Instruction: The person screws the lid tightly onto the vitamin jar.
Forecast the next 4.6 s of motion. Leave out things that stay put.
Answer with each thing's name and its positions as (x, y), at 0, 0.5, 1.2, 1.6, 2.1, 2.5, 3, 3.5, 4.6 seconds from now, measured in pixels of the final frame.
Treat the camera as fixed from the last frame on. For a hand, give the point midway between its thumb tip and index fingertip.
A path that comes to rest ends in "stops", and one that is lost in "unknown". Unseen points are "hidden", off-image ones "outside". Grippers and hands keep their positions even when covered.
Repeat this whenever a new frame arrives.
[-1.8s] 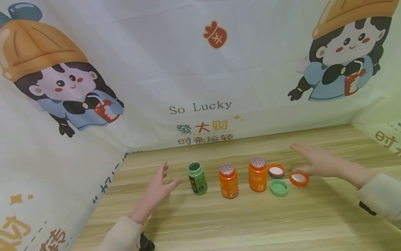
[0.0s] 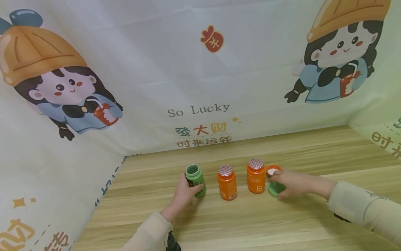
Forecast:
green jar: (195, 181) (201, 185) (222, 200) (233, 202) (234, 202) (235, 202) stops
green lid: (276, 188) (278, 184) (273, 177) (261, 178) (254, 181) (250, 186) (238, 185) (234, 189) (232, 189)
left hand: (193, 176) (198, 179) (217, 192) (229, 193) (230, 195) (230, 196) (230, 196) (230, 195) (230, 200)
right hand: (263, 185) (264, 181) (258, 174) (248, 174) (241, 177) (237, 180) (227, 182) (223, 189) (225, 185)

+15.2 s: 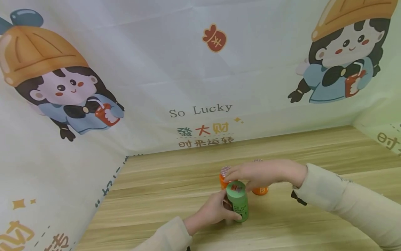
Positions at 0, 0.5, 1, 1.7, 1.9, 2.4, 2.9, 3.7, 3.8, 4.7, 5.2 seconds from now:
green jar: (238, 206) (238, 206) (238, 206) (238, 207) (239, 207) (236, 206) (209, 196) (192, 195) (191, 194) (186, 196) (187, 196)
green lid: (236, 188) (235, 190) (235, 189) (235, 190) (235, 189) (233, 190) (204, 183) (187, 182) (186, 181) (182, 183) hidden
left hand: (233, 200) (233, 201) (233, 200) (233, 200) (233, 200) (231, 200) (206, 193) (190, 192) (190, 193) (182, 176) (193, 155)
right hand: (228, 183) (228, 186) (231, 188) (231, 187) (231, 187) (234, 172) (271, 164) (286, 176) stops

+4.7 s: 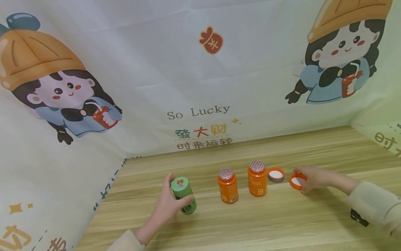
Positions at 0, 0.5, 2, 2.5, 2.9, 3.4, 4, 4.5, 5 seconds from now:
orange vitamin jar: (228, 186) (228, 186) (228, 185) (228, 187) (233, 192) (238, 196) (240, 199) stops
orange lid: (298, 181) (298, 182) (297, 181) (293, 177) (284, 171) (269, 175) (259, 182) (254, 182) (240, 183)
left hand: (180, 178) (191, 157) (223, 183) (224, 184) (228, 189) (232, 192) (233, 196) stops
right hand: (287, 178) (286, 177) (287, 179) (282, 174) (271, 170) (257, 172) (249, 180) (244, 179) (228, 181)

